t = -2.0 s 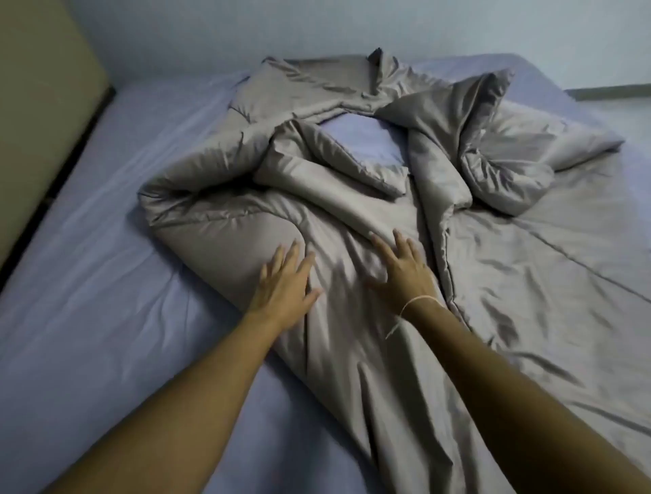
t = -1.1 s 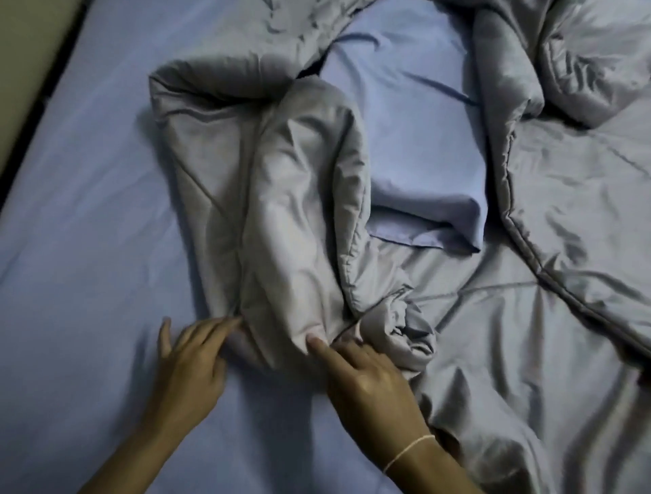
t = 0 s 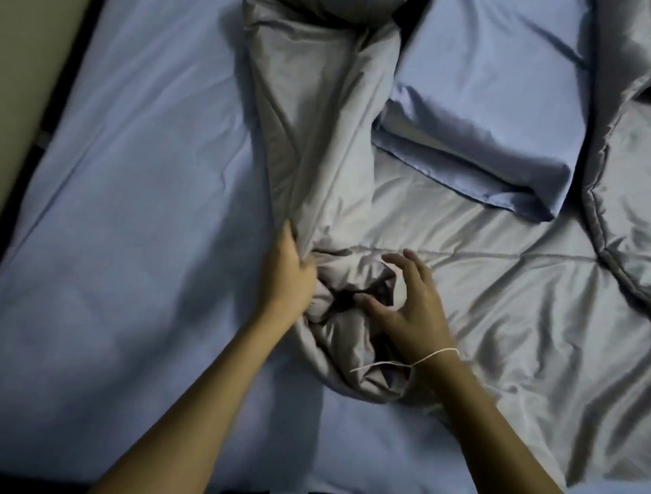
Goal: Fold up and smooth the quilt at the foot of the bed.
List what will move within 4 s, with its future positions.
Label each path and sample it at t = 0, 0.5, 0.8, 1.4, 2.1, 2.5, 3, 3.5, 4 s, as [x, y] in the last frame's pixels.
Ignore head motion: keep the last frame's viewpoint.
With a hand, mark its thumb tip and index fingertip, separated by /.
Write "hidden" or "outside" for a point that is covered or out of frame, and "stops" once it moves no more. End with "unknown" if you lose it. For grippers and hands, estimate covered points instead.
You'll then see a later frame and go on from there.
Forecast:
grey satin quilt: [448, 234] [313, 238] [278, 257] [243, 280] [231, 243] [212, 257] [222, 267] [253, 252] [266, 262]
left hand: [303, 249]/[290, 218] outside outside outside [6, 388]/outside outside outside [3, 375]/outside [25, 334]/[1, 296]
right hand: [357, 295]/[380, 261] [140, 344]/[163, 299] [85, 446]/[106, 397] [89, 212]/[146, 190] [63, 321]/[67, 284] [53, 491]/[34, 420] [81, 473]/[41, 451] [110, 386]/[107, 347] outside/[54, 491]

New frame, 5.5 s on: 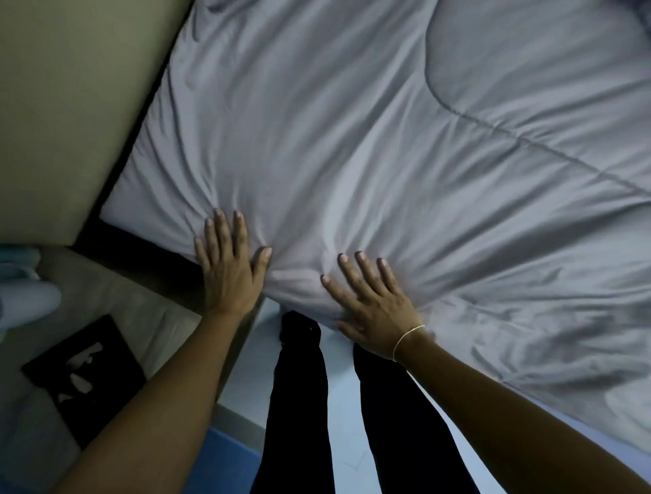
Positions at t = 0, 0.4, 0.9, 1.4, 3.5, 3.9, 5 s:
grey satin quilt: [407, 163] [590, 126] [590, 126] [590, 126] outside outside outside
left hand: [265, 248]/[235, 218] [318, 239]/[297, 193] unknown
right hand: [338, 317]/[331, 273] [385, 302]/[398, 248] outside unknown

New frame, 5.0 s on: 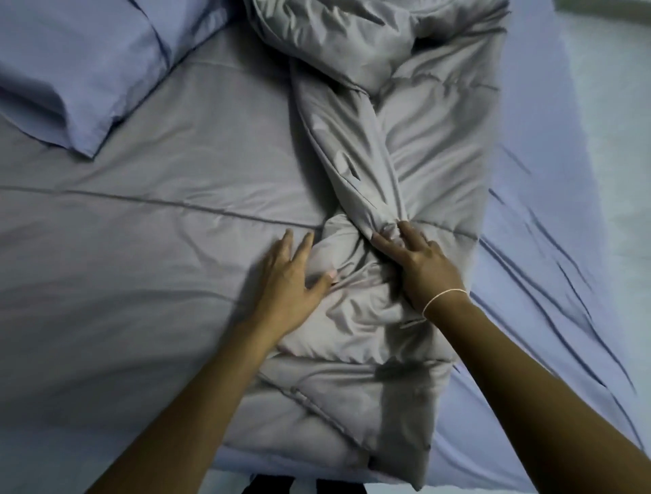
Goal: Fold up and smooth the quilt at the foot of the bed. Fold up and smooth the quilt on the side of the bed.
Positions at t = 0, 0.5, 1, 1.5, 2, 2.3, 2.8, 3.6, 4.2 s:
grey satin quilt: [254, 214] [466, 285] [574, 324] [529, 325] [460, 286] [476, 277] [486, 289] [439, 220] [439, 220]
left hand: [334, 271]/[310, 233] [590, 423]/[566, 355] [624, 453]/[593, 399] [576, 435]/[560, 388] [514, 384]/[496, 343] [509, 380]/[495, 340] [546, 354]/[530, 316] outside outside
right hand: [405, 260]/[372, 231] outside/[635, 390] outside outside/[649, 414] [589, 303]/[575, 282] outside [606, 369]/[612, 342] outside outside

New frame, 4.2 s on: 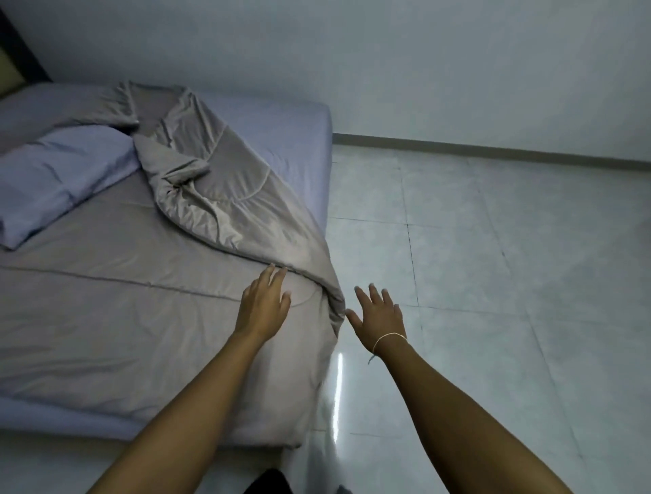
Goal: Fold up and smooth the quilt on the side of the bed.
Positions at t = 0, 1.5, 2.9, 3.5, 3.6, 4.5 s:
grey satin quilt: [163, 265] [163, 265] [194, 217] [212, 189] [218, 191] [274, 146]
left hand: [287, 292]/[282, 271] [296, 118]/[282, 114] [203, 176]/[188, 173] [282, 130]/[275, 137] [273, 134]/[264, 140] [335, 130]/[330, 131]
right hand: [348, 308]/[359, 286] [318, 106]/[311, 97] [229, 164]/[213, 159] [251, 155]/[233, 151] [256, 151]/[242, 150] [318, 101]/[313, 105]

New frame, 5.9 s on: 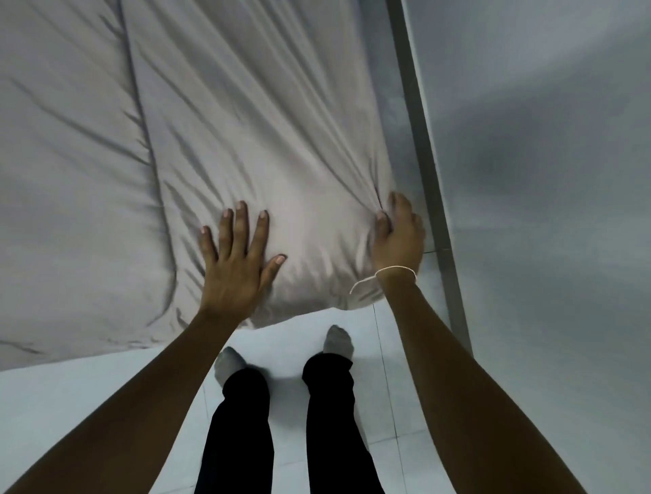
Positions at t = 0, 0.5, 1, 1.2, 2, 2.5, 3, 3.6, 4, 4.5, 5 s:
grey satin quilt: [183, 163] [168, 165] [147, 157] [26, 43] stops
left hand: [281, 255]/[260, 215] [246, 236]/[217, 199] [226, 243]/[201, 211] [216, 249]/[190, 215] outside outside outside outside outside outside outside
right hand: [381, 210]/[393, 193] [335, 221]/[352, 184] [364, 241]/[396, 213] [356, 248]/[383, 211] outside outside outside outside outside outside outside

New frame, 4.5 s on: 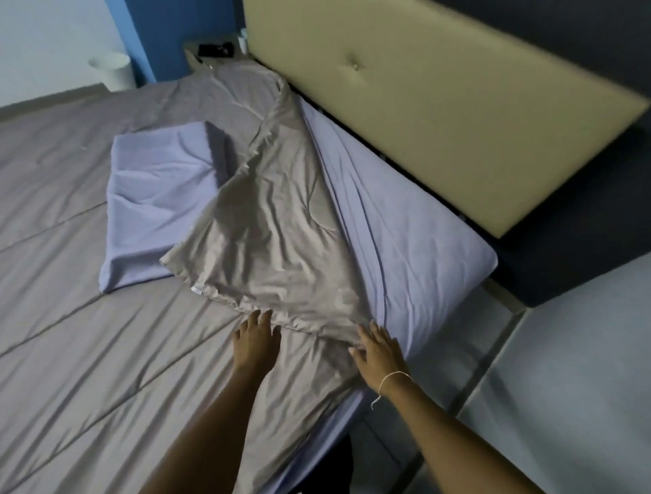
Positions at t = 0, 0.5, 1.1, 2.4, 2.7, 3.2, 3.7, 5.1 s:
grey satin quilt: [163, 300] [163, 300] [163, 300] [321, 243] [349, 219] [389, 204] [403, 212] [417, 214]
left hand: [278, 328]/[269, 311] [310, 259]/[292, 252] [283, 251]/[253, 246] [369, 229]/[340, 228] [427, 223]/[421, 222] [432, 217]/[420, 211] [440, 231]/[422, 222] [457, 208]/[445, 200]
right hand: [352, 344]/[359, 321] [362, 256]/[361, 234] [305, 238]/[293, 215] [377, 214]/[366, 212] [414, 205]/[409, 190] [473, 200]/[472, 194] [478, 236]/[484, 230] [501, 242]/[493, 248]

